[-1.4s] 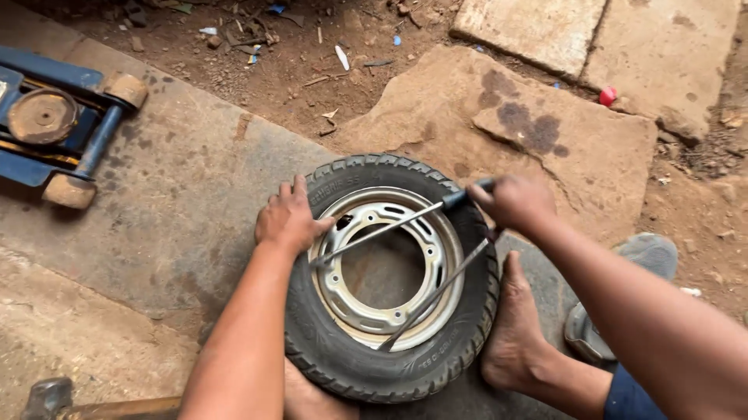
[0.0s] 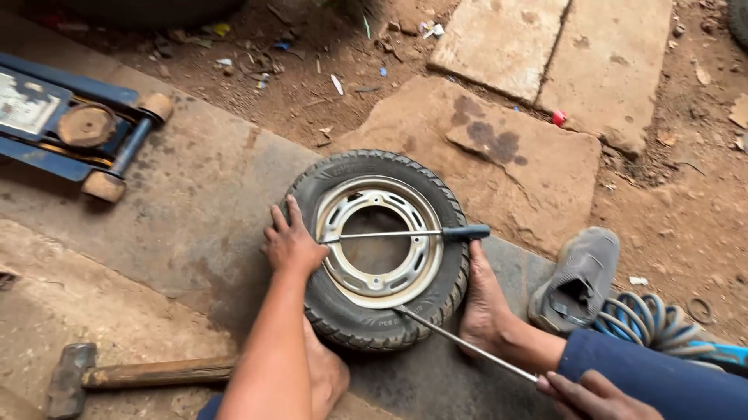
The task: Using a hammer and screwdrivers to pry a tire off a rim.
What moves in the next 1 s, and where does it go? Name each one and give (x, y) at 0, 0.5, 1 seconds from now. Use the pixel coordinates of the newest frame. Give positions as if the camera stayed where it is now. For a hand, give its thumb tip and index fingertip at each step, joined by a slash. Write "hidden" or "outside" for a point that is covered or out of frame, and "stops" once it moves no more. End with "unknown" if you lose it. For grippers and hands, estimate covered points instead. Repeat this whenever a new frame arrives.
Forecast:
left hand: (328, 252)/(286, 196) (322, 244)/(270, 207) (323, 245)/(272, 208)
right hand: (556, 394)/(555, 374) (566, 411)/(557, 388) (472, 233)/(441, 240)

